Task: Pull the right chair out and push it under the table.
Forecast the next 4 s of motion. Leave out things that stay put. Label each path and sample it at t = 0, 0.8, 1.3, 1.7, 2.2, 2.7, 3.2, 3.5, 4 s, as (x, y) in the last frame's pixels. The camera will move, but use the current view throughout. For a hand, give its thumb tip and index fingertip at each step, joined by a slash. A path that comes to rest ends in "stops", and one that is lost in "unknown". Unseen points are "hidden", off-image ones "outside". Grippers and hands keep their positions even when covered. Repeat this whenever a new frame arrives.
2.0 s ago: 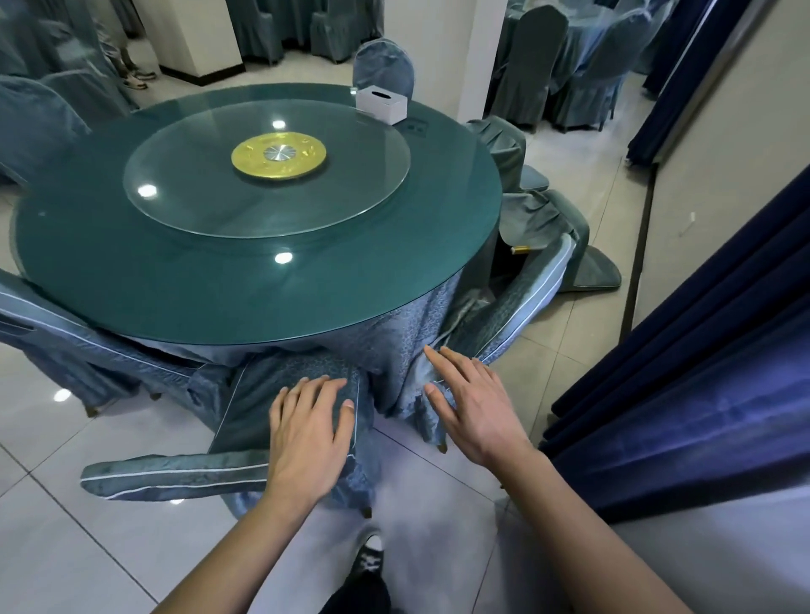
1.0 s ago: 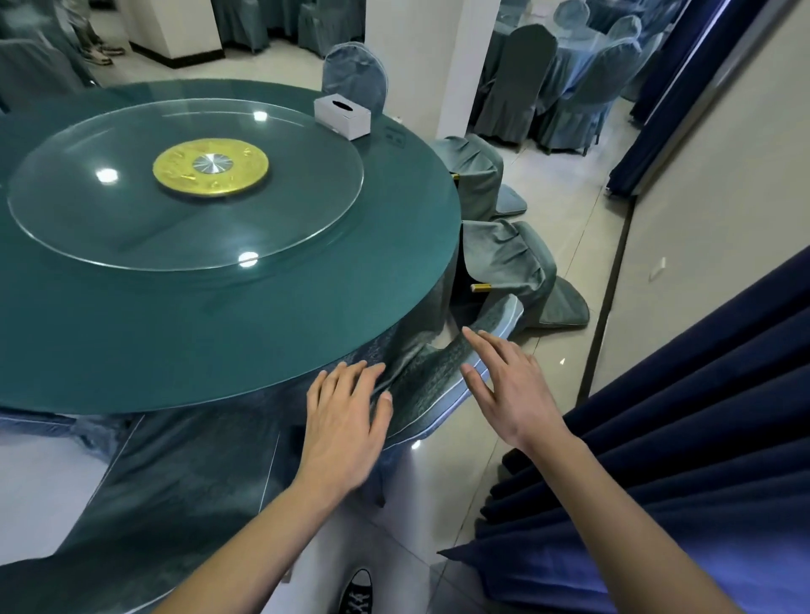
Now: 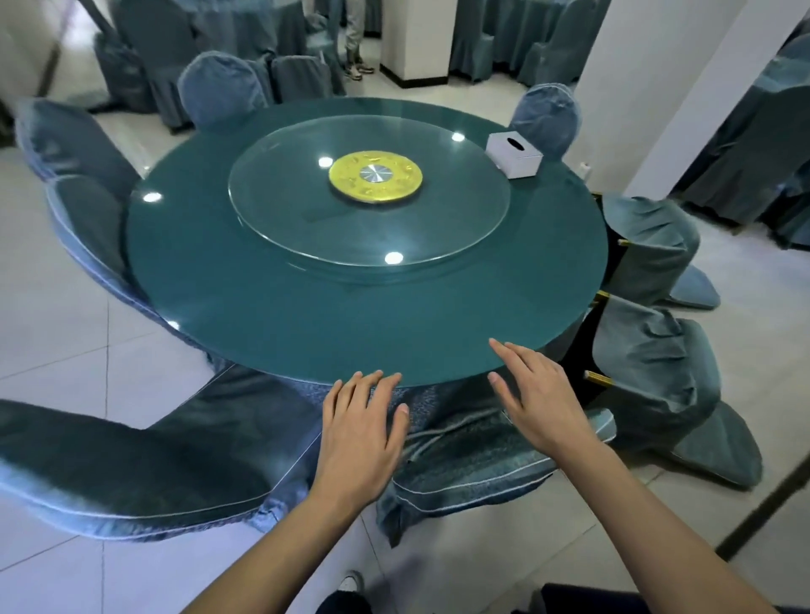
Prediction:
teal covered banquet chair: (468, 462) (468, 462) (468, 462) (468, 462) (468, 462) (496, 463) (522, 476) (529, 486) (520, 491)
left hand: (399, 402)/(396, 377) (369, 339)/(365, 318) (421, 316)/(414, 300) (480, 345)/(461, 326) (577, 483)/(545, 427) (545, 494)/(552, 447) (587, 503)/(588, 457) (597, 532)/(597, 482) (580, 536)/(563, 483)
right hand: (495, 374)/(496, 340) (465, 318)/(464, 290) (518, 307)/(516, 280) (563, 329)/(556, 302) (576, 431)/(549, 404) (593, 452)/(570, 437) (657, 504)/(628, 470) (673, 540)/(640, 498) (623, 516)/(591, 485)

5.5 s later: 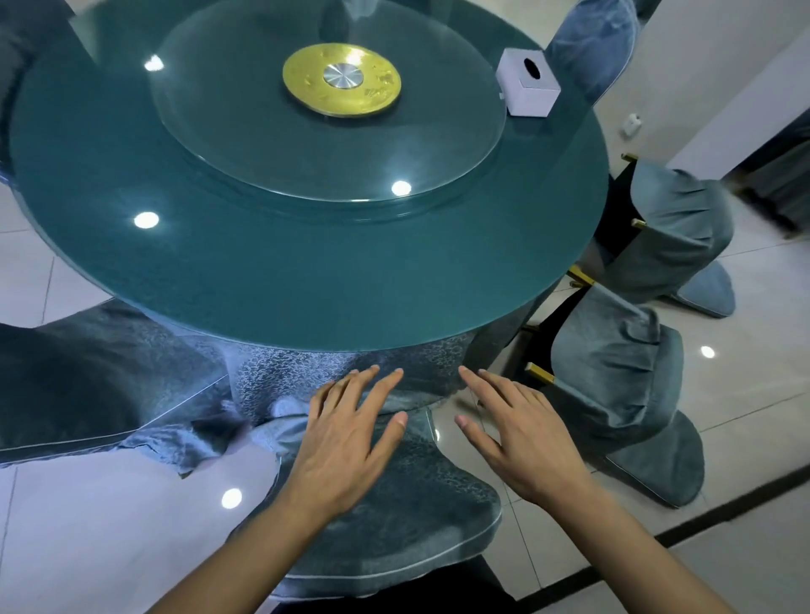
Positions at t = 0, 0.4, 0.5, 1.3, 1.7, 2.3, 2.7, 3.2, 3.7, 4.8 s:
left hand: (403, 412)/(400, 366) (517, 393)/(500, 355) (554, 396)/(534, 359) outside/(785, 373) outside outside outside outside outside/(796, 303) outside
right hand: (466, 413)/(469, 364) (574, 392)/(567, 348) (615, 390)/(604, 347) outside outside outside outside outside outside outside

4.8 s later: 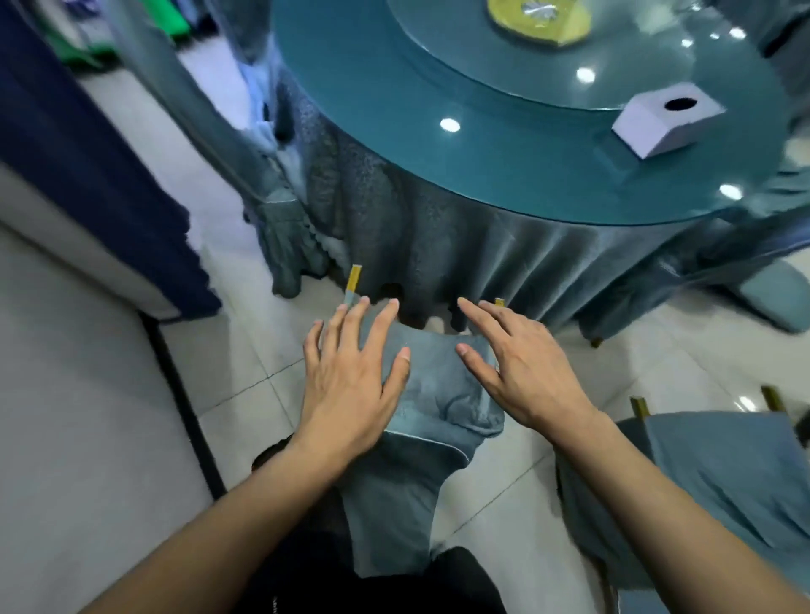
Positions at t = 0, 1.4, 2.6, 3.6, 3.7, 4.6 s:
teal covered banquet chair: (415, 418) (415, 418) (415, 418) (387, 472) (385, 469) (405, 516)
left hand: (400, 358)/(386, 312) outside (348, 571)/(331, 552) (340, 570)/(301, 551) (335, 567)/(293, 556) outside
right hand: (463, 349)/(466, 304) (415, 554)/(392, 516) (407, 583)/(401, 552) (402, 567)/(425, 544) (403, 564)/(425, 542) (458, 608)/(474, 593)

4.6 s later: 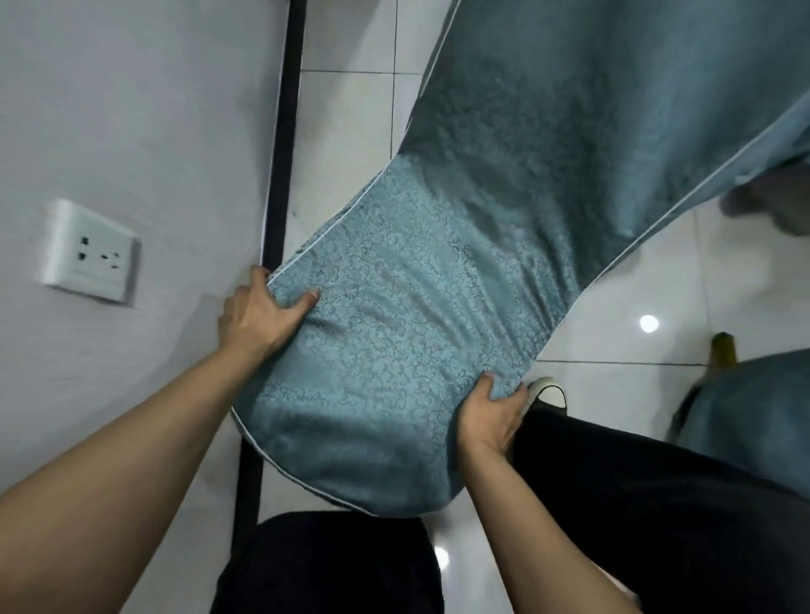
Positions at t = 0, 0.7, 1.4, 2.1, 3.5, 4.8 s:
teal covered banquet chair: (494, 222) (528, 224) (606, 127) outside outside outside
left hand: (318, 289)/(266, 277) (229, 251)/(134, 221) outside unknown
right hand: (494, 375)/(522, 387) (638, 476)/(683, 483) unknown

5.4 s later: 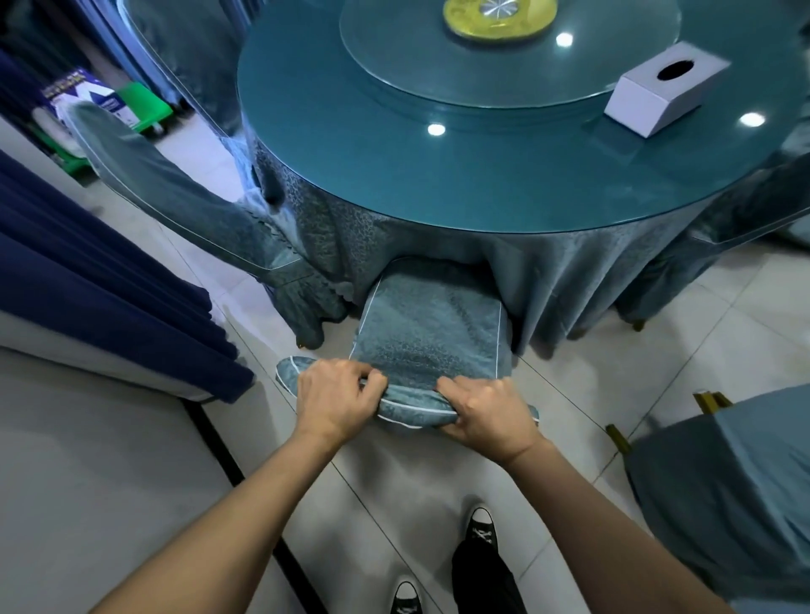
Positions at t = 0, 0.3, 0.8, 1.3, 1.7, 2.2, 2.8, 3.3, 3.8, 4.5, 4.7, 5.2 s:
teal covered banquet chair: (424, 352) (407, 374) (402, 375) (386, 314) (372, 314) (394, 346) stops
left hand: (375, 366)/(365, 381) (374, 417)/(363, 432) (388, 403)/(379, 429) (315, 301)/(321, 321) (310, 299)/(318, 315) (367, 320)/(356, 302) (505, 280)/(487, 258) (621, 311)/(614, 282) outside outside outside outside
right hand: (432, 416)/(451, 396) (431, 458)/(447, 439) (457, 441)/(466, 423) (366, 360)/(385, 346) (346, 367)/(375, 345) (415, 334)/(417, 310) (554, 285)/(558, 259) (679, 312)/(690, 287) outside outside outside outside

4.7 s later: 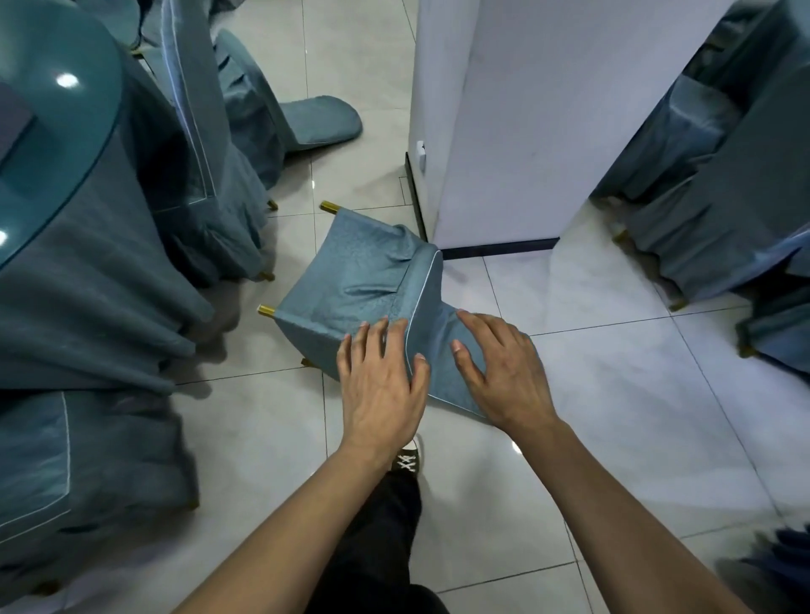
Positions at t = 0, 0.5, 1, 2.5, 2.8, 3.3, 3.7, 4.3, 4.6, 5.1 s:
left hand: (414, 354)/(401, 323) (467, 282)/(446, 259) (505, 250)/(477, 233) (572, 283)/(541, 283) (561, 313)/(535, 313) (524, 347)/(503, 345) (502, 363)/(484, 361) (496, 384)/(477, 389) (502, 389)/(479, 395) (504, 390)/(477, 395)
right hand: (459, 341)/(463, 312) (498, 271)/(498, 248) (540, 233)/(531, 215) (566, 233)/(543, 220) (558, 261)/(538, 250) (523, 304)/(508, 294) (505, 325)/(491, 315) (507, 347)/(492, 332) (508, 349)/(492, 326) (506, 350)/(489, 323)

